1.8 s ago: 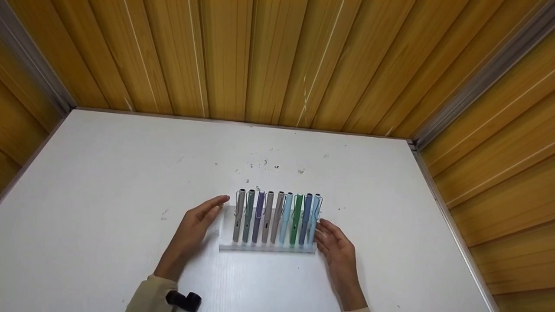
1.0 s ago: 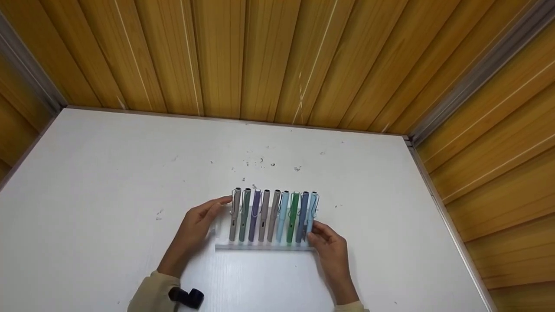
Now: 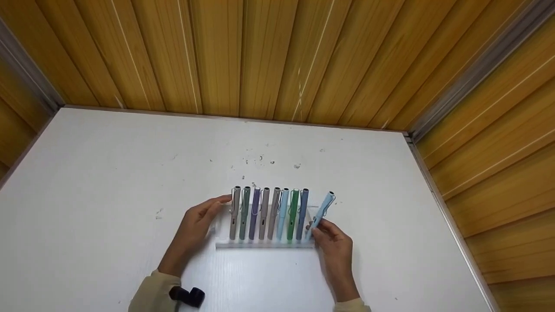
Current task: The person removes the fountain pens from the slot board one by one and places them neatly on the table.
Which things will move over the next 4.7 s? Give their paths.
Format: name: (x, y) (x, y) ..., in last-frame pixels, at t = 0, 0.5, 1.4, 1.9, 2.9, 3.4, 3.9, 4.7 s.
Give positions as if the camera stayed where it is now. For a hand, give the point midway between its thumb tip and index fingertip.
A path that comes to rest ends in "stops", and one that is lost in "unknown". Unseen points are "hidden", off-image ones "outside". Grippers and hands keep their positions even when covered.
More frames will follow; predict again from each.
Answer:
light blue fountain pen: (320, 215) (327, 215) (332, 229) (327, 239) (302, 254) (288, 261) (268, 269) (247, 280)
right hand: (319, 227) (326, 226) (332, 237) (327, 248) (303, 263) (288, 269) (269, 279) (249, 290)

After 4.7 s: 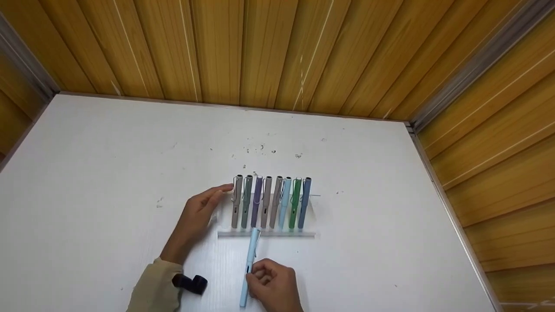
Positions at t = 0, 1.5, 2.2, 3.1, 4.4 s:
light blue fountain pen: (249, 268) (216, 276) stops
right hand: (251, 277) (221, 292) (220, 288) (220, 286) (259, 260)

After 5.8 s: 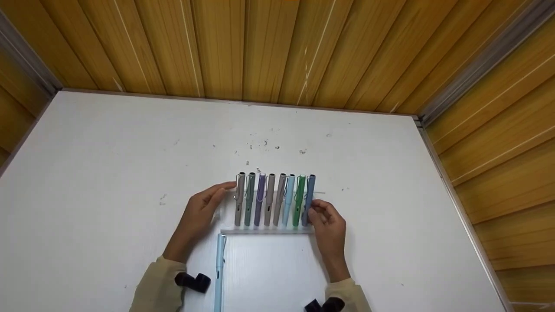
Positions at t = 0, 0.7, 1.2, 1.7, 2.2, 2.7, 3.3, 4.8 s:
dark blue fountain pen: (308, 200) (309, 200) (313, 200) (320, 200) (329, 202) (335, 210) (332, 217) (322, 230)
right hand: (316, 209) (312, 210) (315, 209) (322, 208) (331, 209) (337, 217) (334, 224) (323, 237)

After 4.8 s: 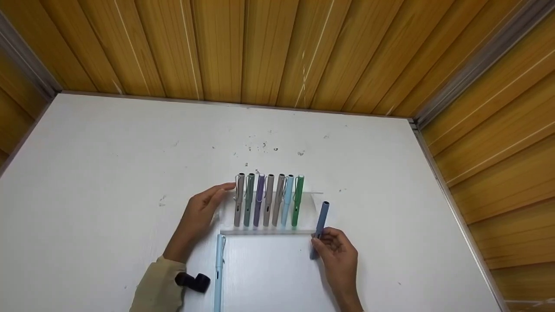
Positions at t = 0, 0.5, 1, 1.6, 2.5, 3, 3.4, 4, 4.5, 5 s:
dark blue fountain pen: (320, 230) (316, 233) (310, 235) (292, 246) (267, 263) (252, 273) (248, 276) (236, 276) (231, 274) (228, 276)
right hand: (321, 237) (315, 238) (308, 243) (292, 252) (268, 269) (255, 279) (253, 282) (242, 283) (236, 280) (234, 280)

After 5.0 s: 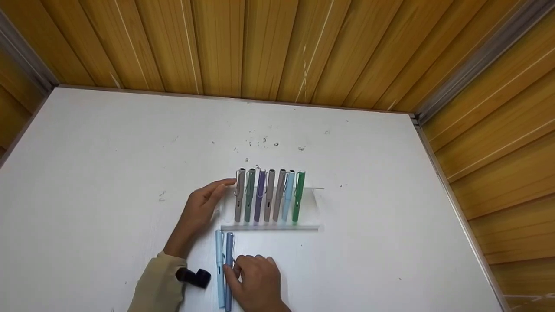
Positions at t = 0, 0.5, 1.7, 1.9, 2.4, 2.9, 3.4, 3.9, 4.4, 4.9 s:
right hand: (234, 275) (237, 272) (307, 214) (313, 208) (305, 203) (301, 206) (301, 205) (301, 206) (303, 205) (308, 203)

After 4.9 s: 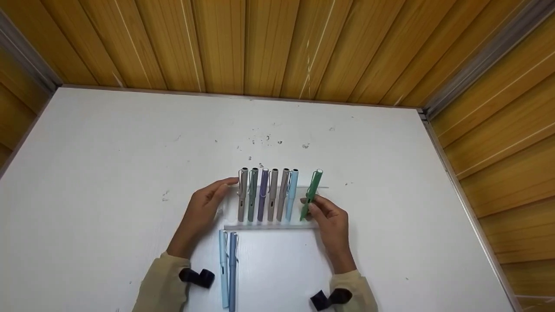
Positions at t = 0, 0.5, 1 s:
bright green fountain pen: (310, 195) (316, 195) (322, 194)

